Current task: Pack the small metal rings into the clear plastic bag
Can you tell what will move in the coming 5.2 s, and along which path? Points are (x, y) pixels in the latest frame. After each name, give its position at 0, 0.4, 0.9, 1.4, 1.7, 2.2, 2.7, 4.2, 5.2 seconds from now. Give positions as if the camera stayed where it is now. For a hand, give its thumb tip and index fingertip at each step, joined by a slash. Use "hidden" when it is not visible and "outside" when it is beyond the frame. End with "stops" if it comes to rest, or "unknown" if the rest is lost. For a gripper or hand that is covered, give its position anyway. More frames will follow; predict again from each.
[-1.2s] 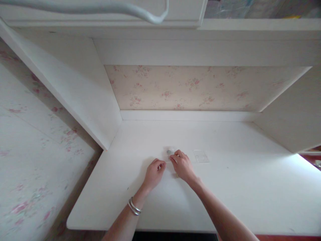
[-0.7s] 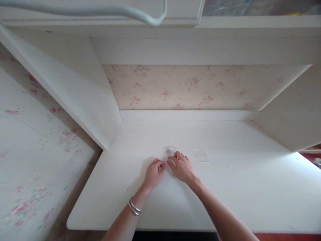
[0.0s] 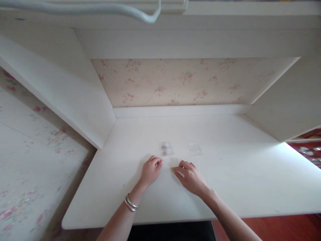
left hand: (162, 162)/(164, 163) (162, 162)/(164, 163) (162, 161)/(164, 163) (162, 162)/(164, 164) (162, 162)/(164, 164) (176, 172)/(177, 171) (177, 169)/(177, 169) (174, 158)/(174, 159) (177, 171)/(179, 170)
right hand: (177, 171)/(174, 171) (175, 169)/(173, 171) (175, 162)/(172, 161) (177, 152)/(174, 151) (186, 159)/(183, 160) (189, 162)/(185, 162) (189, 162)/(185, 162) (179, 168)/(176, 167) (175, 152)/(172, 152)

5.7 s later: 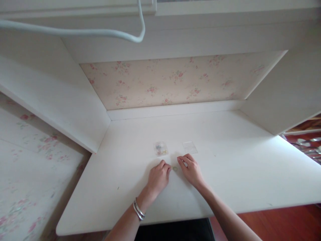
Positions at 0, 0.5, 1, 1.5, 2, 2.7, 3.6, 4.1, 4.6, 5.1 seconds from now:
left hand: (170, 169)/(171, 170) (166, 166)/(167, 168) (165, 149)/(166, 151) (160, 162)/(162, 163) (159, 164)/(161, 165) (159, 165)/(162, 166) (160, 166)/(162, 168) (160, 167)/(163, 168) (171, 169)/(173, 171) (166, 154)/(167, 155)
right hand: (180, 159)/(177, 160) (175, 171)/(172, 169) (173, 171)/(171, 174) (174, 164)/(171, 165) (166, 150)/(164, 150) (173, 155)/(170, 156) (169, 153)/(166, 154) (171, 148)/(170, 148) (179, 161)/(176, 162) (176, 173)/(173, 171)

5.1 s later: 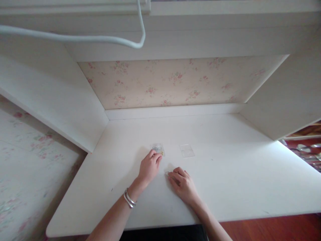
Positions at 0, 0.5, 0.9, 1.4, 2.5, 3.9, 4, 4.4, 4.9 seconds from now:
small clear plastic case: (158, 149) (158, 149) (158, 149) (158, 149) (159, 162) (162, 167) stops
clear plastic lid: (187, 150) (187, 150) (187, 150) (187, 150) (166, 161) (161, 164) (161, 165) stops
left hand: (161, 157)/(163, 158) (157, 146)/(159, 146) (151, 163)/(153, 162) (150, 164)/(152, 163) (154, 166)/(154, 157) (156, 159)/(158, 156) stops
right hand: (171, 176)/(167, 175) (171, 176)/(168, 179) (168, 159)/(165, 160) (170, 147)/(168, 148) (173, 161)/(172, 158) (167, 157)/(164, 157) (167, 156)/(164, 157) (167, 157)/(164, 157) (164, 160)/(164, 156)

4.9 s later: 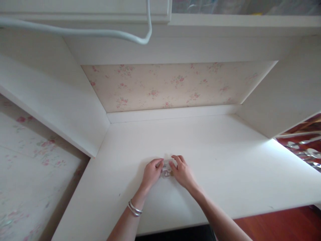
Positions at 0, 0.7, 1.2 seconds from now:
small clear plastic case: (167, 170) (172, 167) (212, 142)
clear plastic lid: (167, 168) (172, 165) (211, 141)
left hand: (163, 161)/(165, 159) (158, 160)/(158, 159) (158, 161)/(158, 160)
right hand: (172, 162)/(171, 157) (172, 170)/(172, 159) (212, 143)/(215, 141)

